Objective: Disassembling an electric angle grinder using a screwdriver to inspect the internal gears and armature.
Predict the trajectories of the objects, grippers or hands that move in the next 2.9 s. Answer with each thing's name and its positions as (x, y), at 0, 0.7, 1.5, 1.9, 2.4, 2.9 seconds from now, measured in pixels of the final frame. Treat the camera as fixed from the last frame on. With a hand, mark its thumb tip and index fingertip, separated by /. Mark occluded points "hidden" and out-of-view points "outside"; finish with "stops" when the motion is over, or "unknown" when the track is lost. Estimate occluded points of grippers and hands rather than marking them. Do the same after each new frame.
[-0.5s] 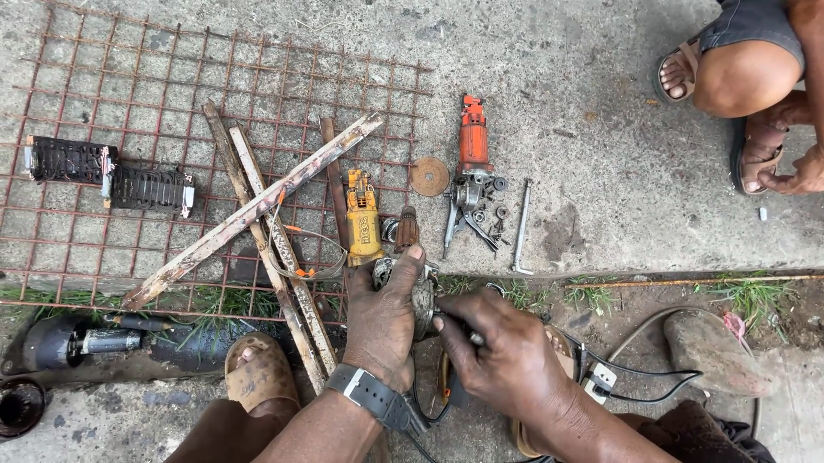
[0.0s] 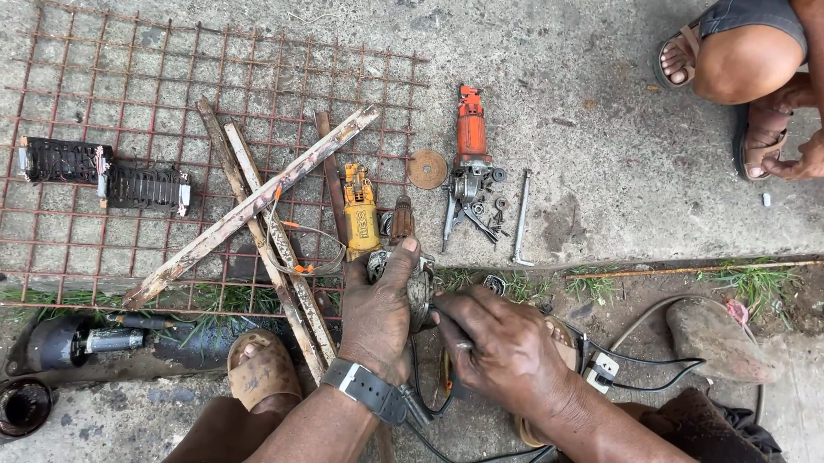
grinder gear head with armature: (409, 270) (408, 271) (390, 270) (398, 284) (365, 265) (394, 243)
yellow and black screwdriver: (465, 345) (470, 330) (538, 289) (580, 252) (523, 328) (495, 354)
left hand: (411, 249)/(385, 246) (408, 249)/(378, 242) (378, 254)/(380, 239) (359, 281)/(383, 264) (297, 263)/(368, 251) (380, 257)/(378, 237)
right hand: (448, 317)/(442, 301) (440, 309)/(444, 298) (525, 232)/(532, 242) (559, 187)/(548, 189) (501, 272)/(488, 273) (457, 341)/(448, 291)

